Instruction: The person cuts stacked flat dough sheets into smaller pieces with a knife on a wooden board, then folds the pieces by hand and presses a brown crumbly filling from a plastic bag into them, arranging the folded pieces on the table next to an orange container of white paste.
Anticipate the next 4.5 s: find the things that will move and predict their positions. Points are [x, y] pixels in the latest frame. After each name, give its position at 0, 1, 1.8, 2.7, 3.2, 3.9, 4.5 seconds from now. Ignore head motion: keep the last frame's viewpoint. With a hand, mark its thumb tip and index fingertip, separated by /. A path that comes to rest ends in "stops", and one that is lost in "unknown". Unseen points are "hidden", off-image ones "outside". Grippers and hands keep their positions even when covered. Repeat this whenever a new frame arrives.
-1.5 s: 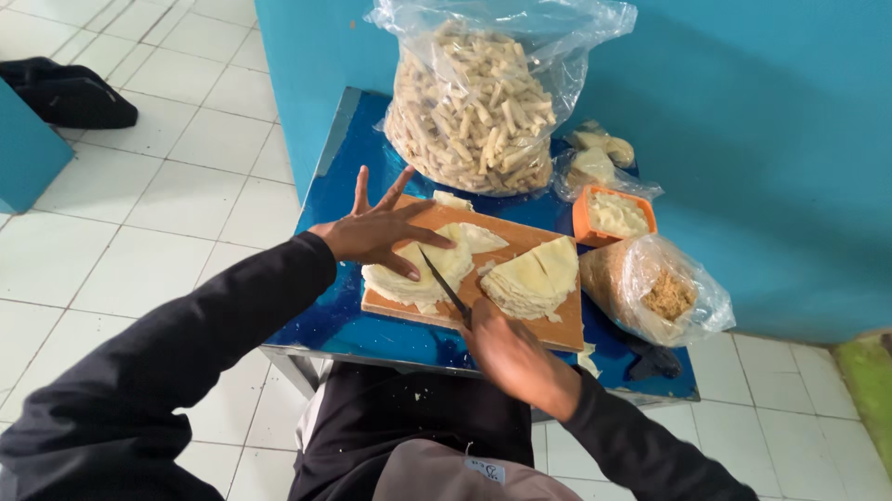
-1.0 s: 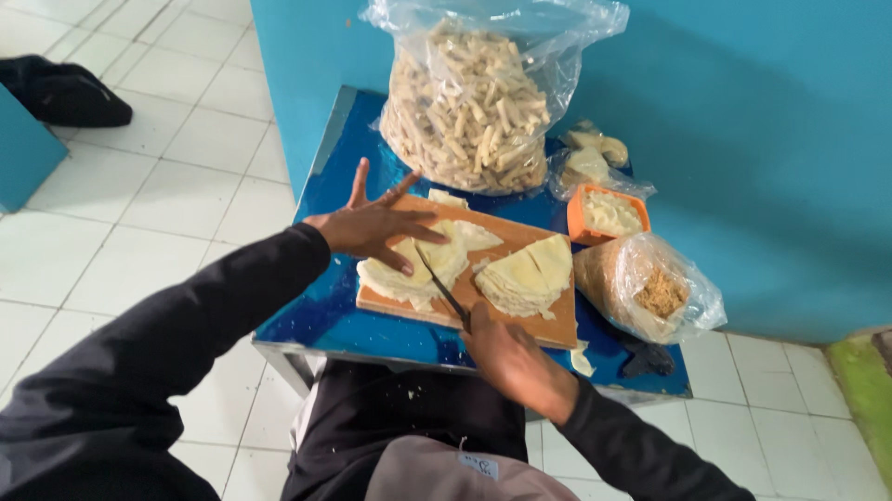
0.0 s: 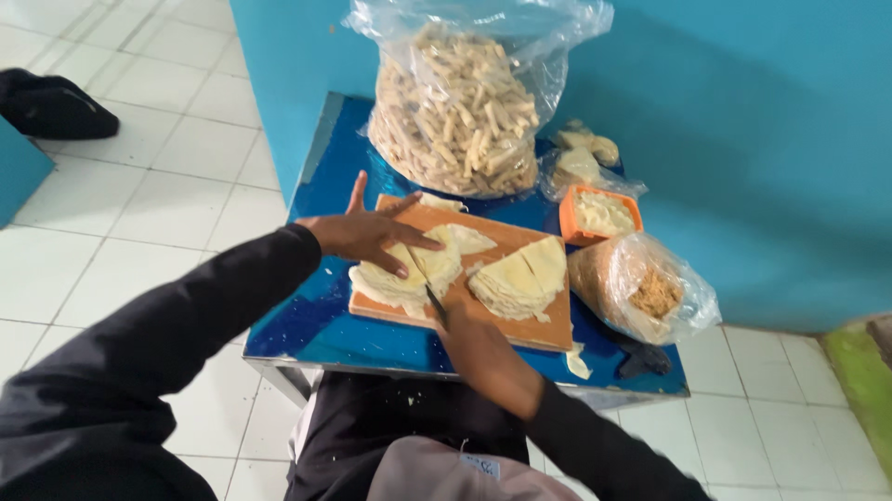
knife with wooden handle: [436, 306] [428, 297] hidden [278, 245] [298, 284] stops
wedge stack of dough sheets: [386, 280] [386, 280] [386, 280] [391, 267] [379, 270] [361, 254] [518, 203]
wedge stack of dough sheets: [439, 256] [439, 256] [439, 256] [439, 256] [439, 256] [428, 257] [526, 213]
left hand: [406, 284]/[438, 248] [399, 272]/[432, 238] [333, 184]/[343, 152] [407, 254]/[367, 237] [382, 263]/[365, 241] [363, 232]/[350, 235] [503, 172]/[505, 184]
right hand: [440, 323]/[453, 312] [426, 317]/[441, 309] [422, 383]/[429, 312] [298, 362]/[312, 288] [306, 380]/[315, 298] [402, 261]/[410, 217] [535, 196]/[531, 167]

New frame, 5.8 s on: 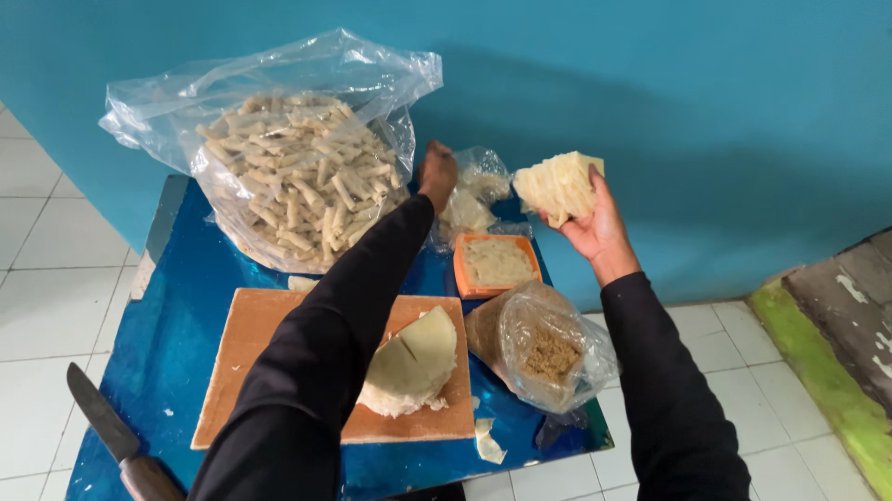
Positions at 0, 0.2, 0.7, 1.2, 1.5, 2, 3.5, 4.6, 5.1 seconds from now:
orange container of white paste: [498, 264] [498, 264] [498, 264] [498, 264] [498, 264] [498, 264] [563, 436] [558, 413] [558, 413]
small clear plastic bag of dough pieces: [472, 202] [475, 206] [458, 210] [456, 221] [453, 161] [465, 198] [460, 205] [460, 205] [462, 227]
wedge stack of dough sheets: [557, 184] [544, 182] [484, 168] [469, 184] [521, 171] [541, 206] [640, 363] [690, 309] [503, 174]
wedge stack of dough sheets: [559, 198] [547, 196] [479, 184] [469, 197] [520, 185] [543, 218] [637, 374] [688, 322] [508, 187]
left hand: [449, 119]/[458, 138] [496, 202]/[456, 154] [450, 103]/[446, 104] [485, 96]/[445, 64] [486, 216]/[494, 199] [449, 225]/[460, 203] [530, 404]/[551, 401] [477, 280]/[492, 247] [443, 279]/[466, 281]
right hand: [594, 154]/[559, 155] [576, 154]/[545, 155] [490, 139]/[470, 146] [469, 145]/[449, 154] [539, 133]/[511, 141] [573, 179]/[540, 181] [685, 380]/[645, 343] [746, 328]/[709, 289] [541, 133]/[492, 133]

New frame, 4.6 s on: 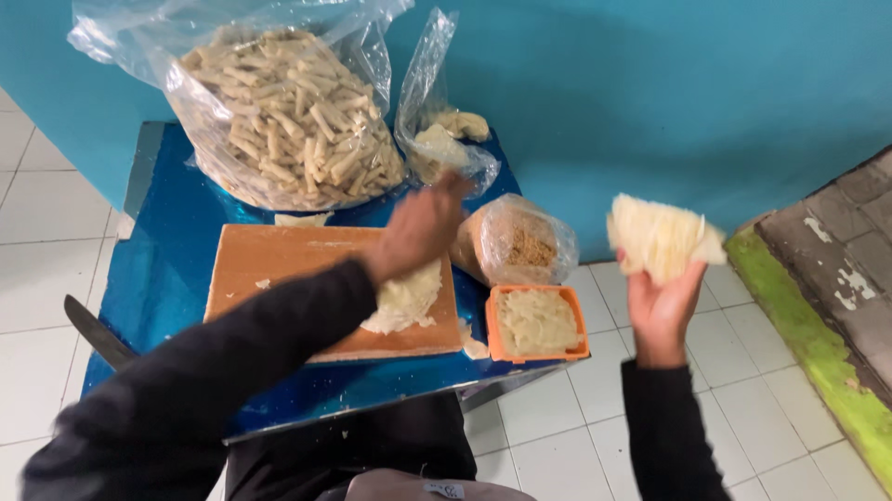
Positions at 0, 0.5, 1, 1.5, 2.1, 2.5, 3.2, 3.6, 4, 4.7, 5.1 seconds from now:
small clear plastic bag of dough pieces: [439, 142] [443, 170] [447, 146] [450, 144] [454, 169] [450, 172] [458, 174] [459, 167] [456, 170] [461, 160] [459, 157]
wedge stack of dough sheets: [662, 234] [479, 97] [476, 172] [465, 176] hidden hidden [469, 166] stops
wedge stack of dough sheets: [661, 248] [487, 123] [478, 196] [466, 200] hidden hidden hidden hidden hidden hidden hidden
left hand: [460, 217]/[473, 184] [428, 224]/[451, 224] [434, 199]/[446, 179] [418, 118]/[426, 52] [485, 203]/[502, 180] [440, 221]/[479, 212] [429, 210]/[458, 202] [440, 214]/[462, 178] [444, 186]/[467, 137] [462, 141]/[474, 133] [462, 128]/[461, 128]
right hand: [712, 246]/[680, 214] [517, 64]/[468, 68] [465, 154]/[462, 171] [457, 159]/[449, 176] [462, 177]/[450, 180] [457, 154]/[433, 124] [476, 191]/[475, 200] [459, 116]/[439, 102] [468, 177]/[465, 135] [436, 298]/[390, 233] [445, 303]/[418, 263]

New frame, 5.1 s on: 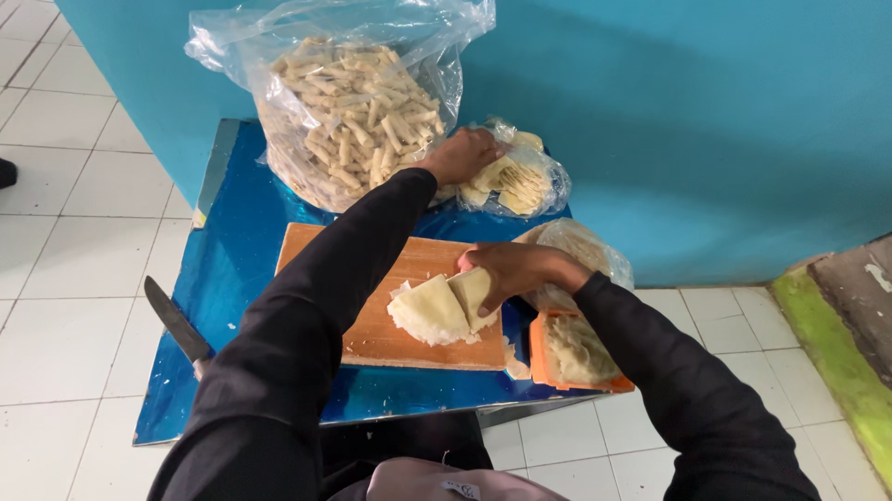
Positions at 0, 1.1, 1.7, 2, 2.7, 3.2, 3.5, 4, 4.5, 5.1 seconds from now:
small clear plastic bag of dough pieces: [514, 175] [508, 171] [508, 171] [508, 171] [503, 151] [519, 168] [521, 175] [519, 175] [507, 168] [509, 173]
wedge stack of dough sheets: [428, 310] [362, 309] [290, 278] [349, 285] [504, 195] [536, 140] [527, 146] [511, 158] stops
wedge stack of dough sheets: [474, 295] [493, 282] [342, 375] [348, 389] [365, 390] stops
left hand: [518, 147]/[516, 146] [384, 313]/[385, 290] [327, 246]/[336, 237] [378, 255]/[379, 253] [500, 176]/[491, 135] [551, 63]/[562, 44] [566, 69]/[600, 41] [520, 146]/[544, 125] [492, 211]/[492, 200] [478, 213]/[495, 201]
right hand: [483, 317]/[459, 275] [489, 296]/[481, 262] [357, 358]/[372, 328] [371, 370]/[398, 340] [521, 194]/[514, 179] [530, 105]/[520, 116] [498, 132]/[490, 114] [553, 147]/[558, 147] [543, 200]/[511, 204] [490, 131]/[500, 126]

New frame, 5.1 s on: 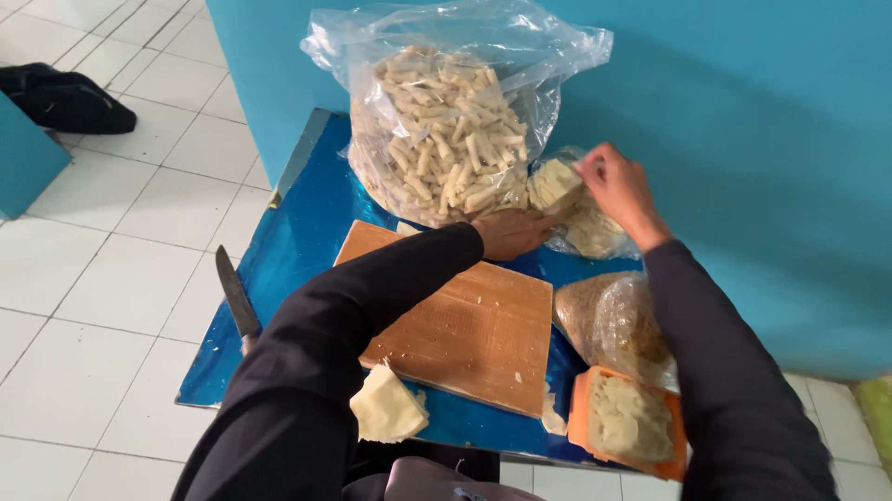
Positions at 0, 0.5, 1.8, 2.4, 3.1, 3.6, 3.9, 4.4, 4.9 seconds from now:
knife with wooden handle: [247, 323] [247, 323] [247, 323] [247, 323] [247, 323] [247, 323] [247, 323] [340, 327] [302, 235]
wooden cutting board: [435, 319] [435, 319] [435, 319] [440, 308] [284, 287] [37, 250] outside [114, 251] [261, 235]
wedge stack of dough sheets: [386, 406] [386, 406] [348, 431] [341, 450] [465, 391] [488, 372] stops
torn dough scrap: [407, 228] [407, 228] [407, 228] [407, 228] [408, 229] [409, 230] [385, 249] hidden hidden
left hand: [539, 243]/[560, 235] [535, 235]/[569, 209] [375, 238]/[351, 219] [414, 230]/[373, 242] [158, 153]/[170, 137] outside outside outside [211, 270]/[196, 285]
right hand: [570, 162]/[582, 159] [540, 161]/[539, 157] [398, 403]/[383, 338] [391, 427]/[392, 373] [480, 362]/[496, 322] [427, 219]/[416, 203] [392, 235]/[396, 228] [357, 317]/[382, 315] [305, 232]/[335, 239]

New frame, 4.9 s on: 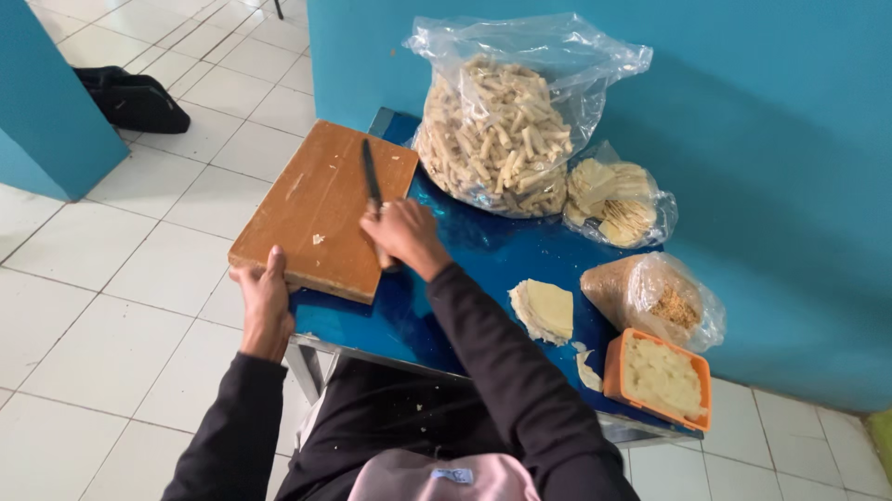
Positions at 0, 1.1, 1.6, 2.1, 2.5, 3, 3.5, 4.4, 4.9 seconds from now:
knife with wooden handle: [375, 203] [358, 205] [339, 221] stops
wedge stack of dough sheets: [542, 310] [542, 310] [542, 310] [542, 310] [540, 317] [482, 306] [462, 309] [404, 298] [404, 298]
torn dough scrap: hidden [366, 235] [337, 258] [541, 293] [600, 307] [587, 289] [571, 311] stops
left hand: [277, 240]/[259, 255] [260, 264]/[250, 254] [264, 253]/[252, 245] [440, 290]/[436, 256] [543, 321]/[513, 298] [485, 293]/[463, 284] [465, 278]/[457, 292] [645, 202]/[669, 149] [569, 203]/[624, 165]
right hand: [362, 212]/[385, 223] [340, 241]/[375, 244] [305, 260]/[340, 283] [541, 283]/[530, 274] [610, 296]/[604, 288] [589, 278]/[598, 275] [463, 321]/[470, 295] [602, 254]/[585, 256] [693, 308]/[685, 292]

